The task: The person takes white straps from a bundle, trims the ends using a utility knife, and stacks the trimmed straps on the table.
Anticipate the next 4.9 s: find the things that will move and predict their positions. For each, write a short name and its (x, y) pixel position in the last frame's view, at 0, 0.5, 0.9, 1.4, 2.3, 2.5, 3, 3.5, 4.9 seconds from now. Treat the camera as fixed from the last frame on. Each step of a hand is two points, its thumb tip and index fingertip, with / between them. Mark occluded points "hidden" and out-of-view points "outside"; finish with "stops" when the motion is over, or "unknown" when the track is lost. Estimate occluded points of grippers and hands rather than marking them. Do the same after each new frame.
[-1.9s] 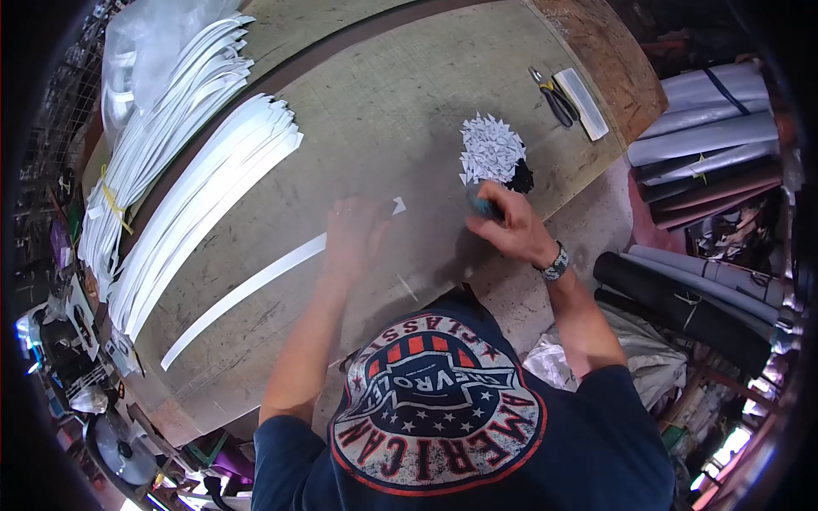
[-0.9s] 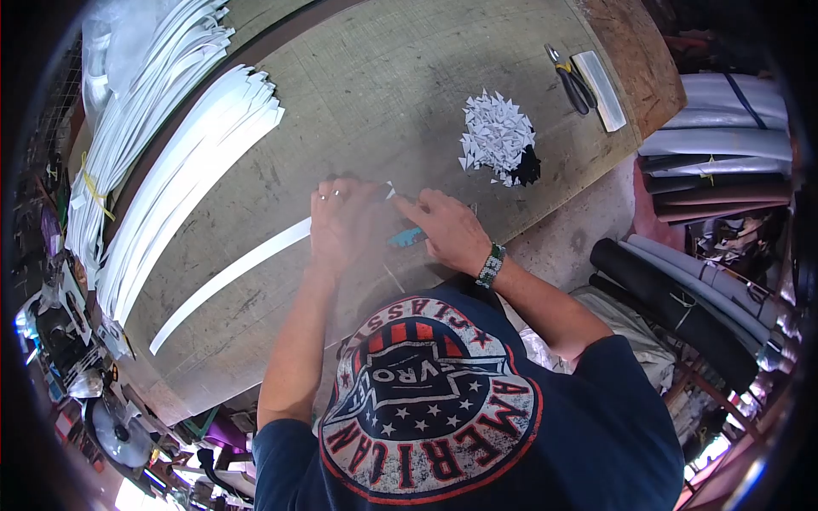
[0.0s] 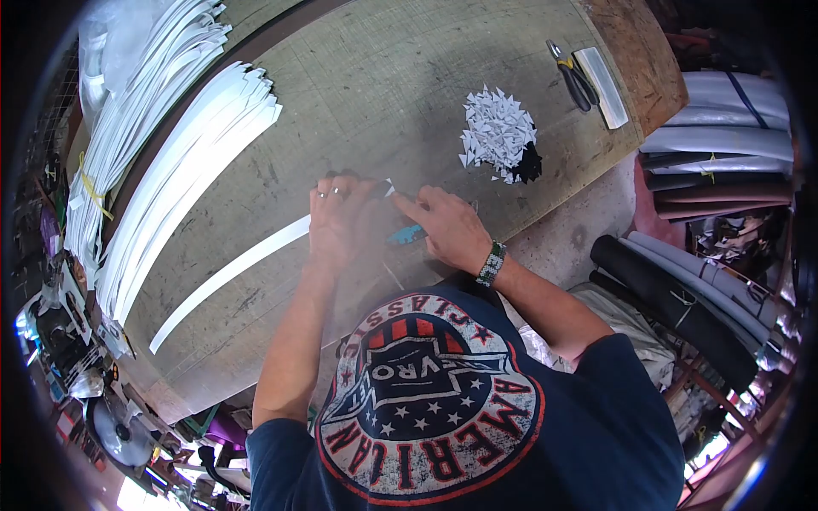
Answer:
white strap: (258, 253) (258, 253) (258, 253) (256, 255) (261, 249) (263, 248) (262, 247) (260, 246) (159, 353)
teal utility knife: (409, 235) (409, 235) (409, 235) (409, 235) (501, 204) (453, 199) (444, 197) (439, 197) (427, 273)
left hand: (371, 203)/(371, 184) (373, 202)/(371, 183) (374, 202)/(372, 183) (372, 206)/(371, 183) (387, 212)/(386, 187) (388, 212)/(386, 187) (388, 212)/(386, 187) (388, 213)/(386, 187) (367, 195)/(381, 184)
right hand: (426, 226)/(398, 198) (425, 225)/(398, 198) (425, 225)/(398, 197) (417, 221)/(392, 186) (471, 200)/(466, 190) (432, 200)/(426, 186) (421, 202)/(413, 189) (415, 201)/(408, 188) (426, 244)/(418, 238)

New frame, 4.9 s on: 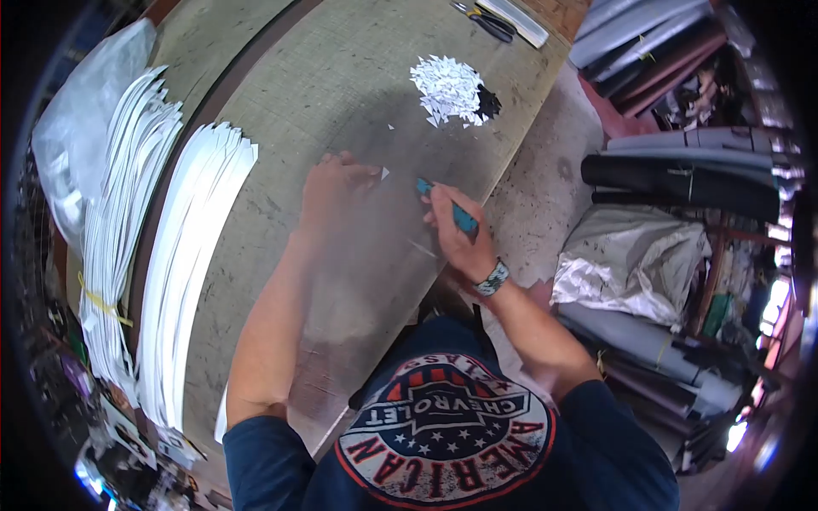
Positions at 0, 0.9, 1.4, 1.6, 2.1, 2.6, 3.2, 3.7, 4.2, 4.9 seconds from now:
white strap: (221, 416) (317, 238) (297, 242) (293, 247) (292, 250) (298, 265) (239, 387) (282, 341) (282, 341) (240, 379)
teal utility knife: (450, 210) (403, 214) (398, 211) (400, 205) (399, 216) (393, 232) (417, 202) (599, 185) (528, 163) (410, 141)
small dark pointed template: hidden hidden hidden hidden hidden hidden hidden (332, 218) (340, 242) (352, 275)
left hand: (364, 184)/(373, 169) (365, 182)/(374, 169) (368, 181)/(375, 171) (367, 181)/(375, 171) (368, 181)/(374, 173) (369, 178)/(371, 173) (330, 238)/(338, 208) (437, 173)/(394, 144) (399, 156)/(368, 124) (363, 286)/(336, 277)
right hand: (436, 190)/(427, 194) (395, 196)/(392, 188) (388, 194)/(388, 188) (389, 189)/(387, 183) (386, 196)/(386, 189) (386, 207)/(385, 201) (411, 193)/(403, 192) (615, 174)/(592, 160) (601, 158)/(598, 164) (356, 198)/(336, 177)

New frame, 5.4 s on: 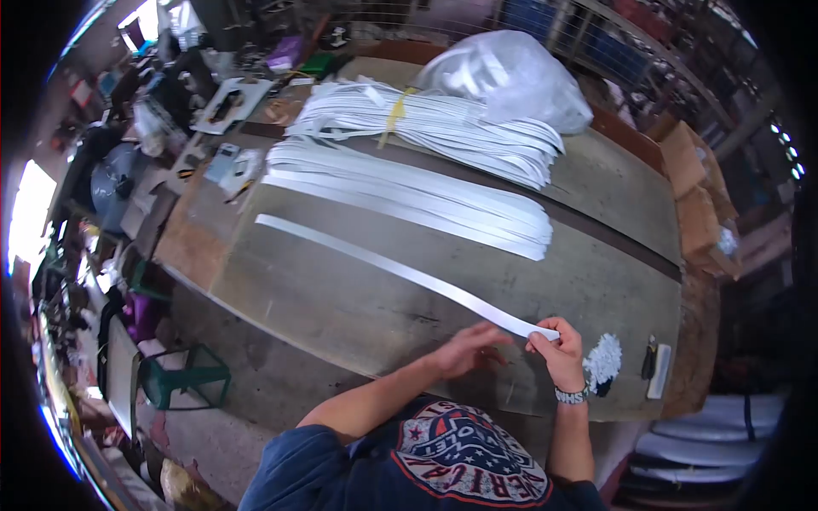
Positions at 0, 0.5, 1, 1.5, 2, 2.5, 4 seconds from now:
white strap: (412, 273) (410, 238) (404, 208) (409, 213) (399, 225) hidden hidden
left hand: (490, 331)/(501, 324) (274, 202)/(285, 204) (275, 169)/(260, 174) (272, 165)/(261, 166) (262, 166)/(256, 168) (396, 137)/(396, 133) (430, 111)/(429, 105)
right hand: (531, 333)/(533, 328) (556, 295)/(558, 296) (536, 237)/(549, 236) (531, 246)/(549, 242) (543, 288)/(559, 281) (528, 343)/(550, 336) (527, 344)/(550, 337)

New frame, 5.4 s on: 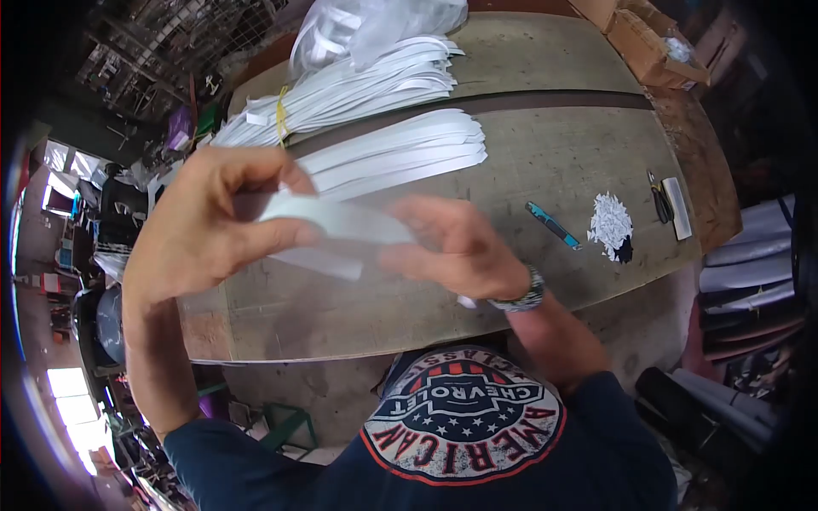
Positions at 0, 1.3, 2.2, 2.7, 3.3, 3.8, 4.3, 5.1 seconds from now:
white strap: (339, 220) (366, 259) (378, 268) (377, 266) (370, 248) (363, 232) (421, 221) (365, 252)
left hand: (302, 242)/(289, 215) (257, 304)/(246, 298) (240, 283)/(228, 295) (243, 287)/(228, 304) unknown
right hand: (399, 259)/(382, 218) (501, 252)/(500, 238) (497, 262)/(501, 244) (487, 285)/(484, 267) unknown

